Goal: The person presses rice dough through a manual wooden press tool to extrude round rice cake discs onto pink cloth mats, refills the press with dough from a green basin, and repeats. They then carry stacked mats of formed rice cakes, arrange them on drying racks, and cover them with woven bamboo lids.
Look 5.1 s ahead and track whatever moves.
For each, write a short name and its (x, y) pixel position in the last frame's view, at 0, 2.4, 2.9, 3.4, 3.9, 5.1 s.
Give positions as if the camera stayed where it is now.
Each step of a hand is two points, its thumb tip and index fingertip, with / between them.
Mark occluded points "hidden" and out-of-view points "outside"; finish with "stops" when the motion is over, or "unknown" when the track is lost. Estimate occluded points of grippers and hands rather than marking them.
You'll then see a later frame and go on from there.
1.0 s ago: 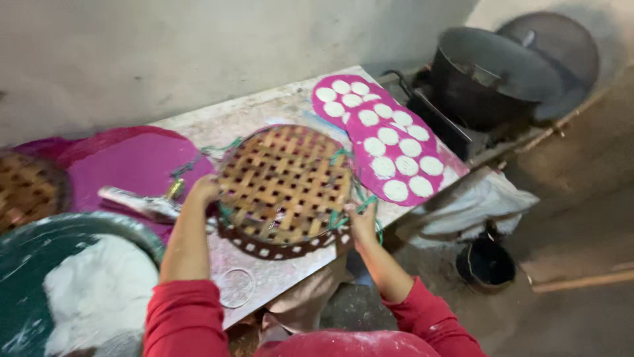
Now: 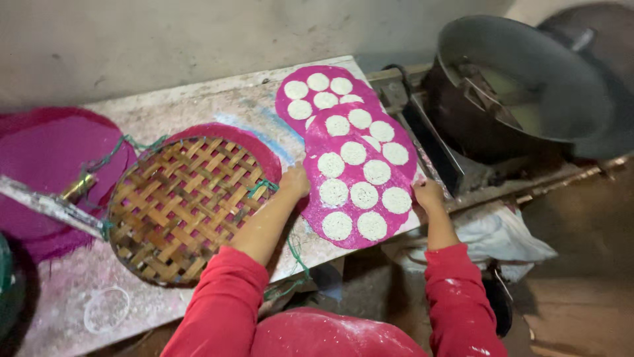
pink mat with rice cakes: (357, 186) (183, 192) stops
small green plastic cup: hidden outside (5, 228) (182, 154) (129, 160) (99, 165)
small pink plastic cup: hidden outside (94, 219) (171, 243) (192, 244) (238, 147)
small dark magenta plastic cup: hidden hidden outside (79, 247) (145, 249) (148, 248)
left hand: (311, 174)/(301, 158) outside (6, 269)/outside (156, 261)/(125, 220) (159, 266)/(139, 225) outside
right hand: (402, 172)/(411, 174) (94, 168)/(100, 136) (32, 248)/outside (172, 169)/(170, 133) (130, 188)/(121, 157) (117, 177)/(108, 156)

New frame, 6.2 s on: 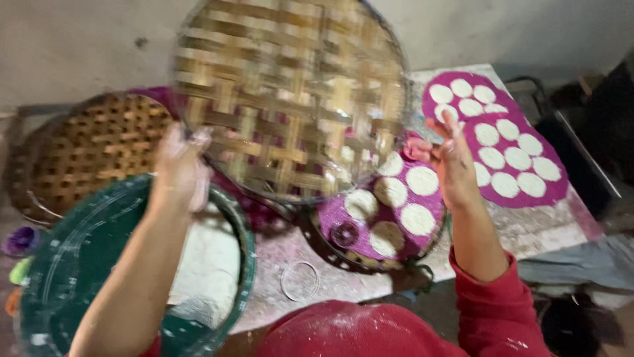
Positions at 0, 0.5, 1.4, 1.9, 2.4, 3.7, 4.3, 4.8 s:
pink mat with rice cakes: (513, 161) (513, 161) (518, 161) (536, 141) (429, 117) (369, 187) (375, 187) (384, 181)
round woven bamboo tray: (289, 94) (364, 191) (383, 200) (383, 200) (383, 200) (383, 200) (383, 200) hidden
left hand: (207, 131)/(205, 118) (294, 200)/(291, 189) (478, 142)/(458, 140) (495, 117)/(484, 116) (369, 105)/(366, 97) (306, 215)/(297, 219) (313, 221)/(301, 210) (167, 253)/(156, 228)
right hand: (450, 139)/(444, 113) (435, 198)/(443, 173) (591, 155)/(588, 158) (606, 117)/(607, 116) (488, 63)/(488, 64) (426, 152)/(426, 149) (439, 168)/(435, 172) (365, 173)/(356, 158)

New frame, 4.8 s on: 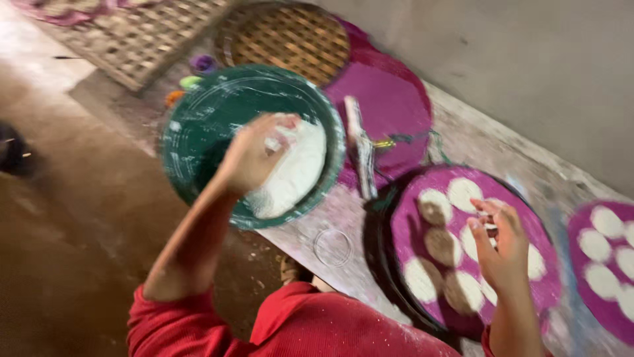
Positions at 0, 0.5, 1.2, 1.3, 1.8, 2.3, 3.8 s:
round woven bamboo tray: (289, 44) (289, 44) (289, 44) (289, 44) (289, 44) (289, 44) (303, 7)
small purple plastic cup: (202, 63) (199, 59) (306, 73) (337, 100) (460, 229) (454, 266) (531, 275)
small dark blue plastic cup: hidden hidden hidden hidden (427, 189) (502, 180) (491, 175)
small green plastic cup: hidden hidden hidden hidden (446, 223) (419, 249) (419, 249)
left hand: (286, 146)/(294, 123) (202, 63)/(192, 32) (300, 95)/(312, 16) (323, 120)/(346, 38) (419, 205)/(452, 146) (496, 193)/(520, 133) outside
right hand: (475, 223)/(478, 205) (431, 179)/(438, 159) (391, 143)/(392, 123) (389, 140)/(388, 121) (460, 225)/(461, 222) (472, 269)/(473, 253) (552, 265)/(569, 256)

